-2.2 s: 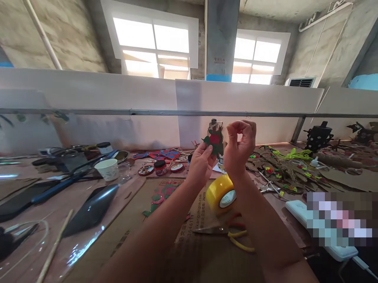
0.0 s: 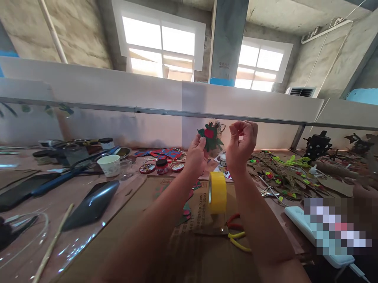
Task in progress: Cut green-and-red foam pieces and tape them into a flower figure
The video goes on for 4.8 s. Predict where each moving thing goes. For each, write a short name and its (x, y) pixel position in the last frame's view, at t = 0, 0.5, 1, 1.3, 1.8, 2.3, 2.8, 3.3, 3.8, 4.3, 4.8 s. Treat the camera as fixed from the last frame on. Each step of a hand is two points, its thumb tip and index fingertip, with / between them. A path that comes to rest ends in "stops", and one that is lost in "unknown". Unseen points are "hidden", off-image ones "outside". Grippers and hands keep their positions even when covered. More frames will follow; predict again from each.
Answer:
green-and-red flower cutout: (210, 136) (218, 138) (219, 139) (218, 139) (222, 139) (224, 139) (223, 140) (226, 141) (228, 143) (223, 140) (223, 138)
left hand: (205, 137)/(204, 130) (214, 138)/(214, 131) (214, 139)/(213, 134) (212, 137)/(214, 135) (218, 139)/(219, 136) (222, 140)/(224, 138) (223, 139)/(224, 137) (226, 142)/(228, 140) (227, 142)/(230, 142) (222, 138)/(223, 137) (222, 137)/(224, 135)

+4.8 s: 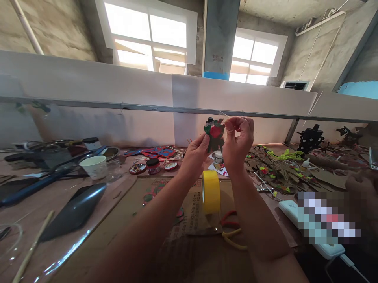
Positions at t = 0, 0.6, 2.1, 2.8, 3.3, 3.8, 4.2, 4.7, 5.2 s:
green-and-red flower cutout: (215, 134) (218, 136) (220, 139) (222, 142) (217, 142) (217, 142) (211, 137) stops
left hand: (213, 133)/(215, 132) (217, 135)/(220, 135) (227, 146)/(227, 141) (222, 145)/(224, 142) (225, 151)/(221, 145) (219, 160)/(217, 156) (213, 143)/(215, 144) (210, 147)/(211, 147) (203, 138)/(205, 140)
right hand: (230, 119)/(226, 124) (229, 119)/(227, 124) (228, 119)/(227, 124) (245, 113)/(239, 114) (213, 132)/(221, 121) (216, 126)/(221, 122) (226, 118)/(221, 118) (210, 132)/(216, 131) (211, 130)/(218, 127)

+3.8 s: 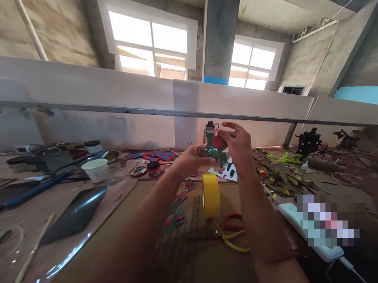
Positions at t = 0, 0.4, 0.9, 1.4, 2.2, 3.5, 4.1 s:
green-and-red flower cutout: (217, 145) (212, 140) (213, 139) (212, 140) (209, 140) (205, 138) (205, 139)
left hand: (219, 162)/(217, 159) (213, 146)/(215, 147) (210, 150)/(211, 150) (203, 141)/(205, 143) (199, 136)/(198, 140) (207, 143)/(205, 147) (206, 144)/(197, 149)
right hand: (216, 130)/(221, 126) (225, 122)/(221, 122) (210, 136)/(216, 134) (211, 134)/(218, 131) (207, 135)/(214, 131) (224, 185)/(224, 188) (236, 249)/(225, 238)

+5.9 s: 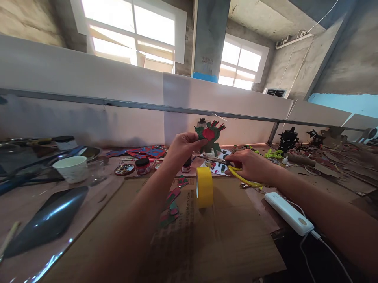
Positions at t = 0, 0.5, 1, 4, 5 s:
green-and-red flower cutout: (209, 137) (208, 136) (202, 131) (195, 140) (214, 150)
left hand: (210, 141)/(201, 149) (210, 141)/(203, 148) (203, 136)/(195, 143) (198, 145)/(193, 147) (219, 161)/(210, 162)
right hand: (229, 170)/(224, 168) (233, 169)/(226, 170) (236, 168)/(228, 168) (206, 162)/(207, 166) (210, 157)/(210, 160)

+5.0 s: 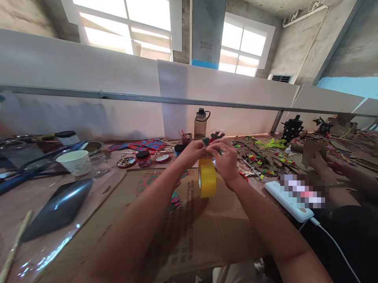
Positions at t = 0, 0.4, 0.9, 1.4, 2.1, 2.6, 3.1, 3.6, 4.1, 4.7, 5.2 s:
green-and-red flower cutout: (211, 141) (210, 148) (213, 146) (213, 143) (208, 148) (196, 165) (197, 170) (197, 170) (197, 170) (193, 168) (196, 159)
yellowish roll of clear tape: (207, 178) (212, 189) (214, 186) stops
left hand: (217, 151)/(208, 152) (222, 157)/(209, 162) (221, 149)/(213, 155) (220, 155)/(215, 153) (212, 150)/(204, 152) (197, 169)/(191, 168) (211, 155)/(219, 152) (217, 154)/(218, 155) (218, 152)/(215, 155) (193, 161)/(187, 164) (197, 159)/(193, 157)
right hand: (207, 147)/(207, 151) (215, 141)/(215, 146) (215, 143)/(214, 147) (214, 142)/(214, 147) (214, 143)/(215, 147) stops

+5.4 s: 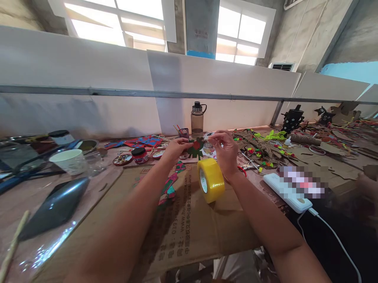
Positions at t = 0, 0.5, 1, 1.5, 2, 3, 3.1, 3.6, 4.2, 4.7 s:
green-and-red flower cutout: (197, 147) (207, 137) (209, 136) (206, 134) (203, 135) (193, 131) (199, 133) (204, 130) (211, 146) (211, 146)
yellowish roll of clear tape: (211, 180) (209, 177) (210, 179) (208, 176) (204, 178) (204, 186) (204, 184) (202, 183) (205, 179) (205, 177)
left hand: (196, 145)/(191, 144) (207, 135)/(202, 139) (205, 135)/(201, 136) (200, 131)/(196, 134) (196, 134)/(194, 135) (183, 129)/(181, 130) (191, 129)/(189, 132) (198, 127)/(197, 131) (216, 139)/(212, 141) (212, 138)/(211, 140)
right hand: (208, 138)/(209, 141) (209, 137)/(210, 139) (211, 135)/(212, 138) (207, 138)/(209, 140) (209, 148)/(207, 151) (203, 148)/(202, 151) (201, 145)/(201, 147) (203, 141)/(204, 141) (207, 137)/(208, 138) (210, 135)/(210, 137)

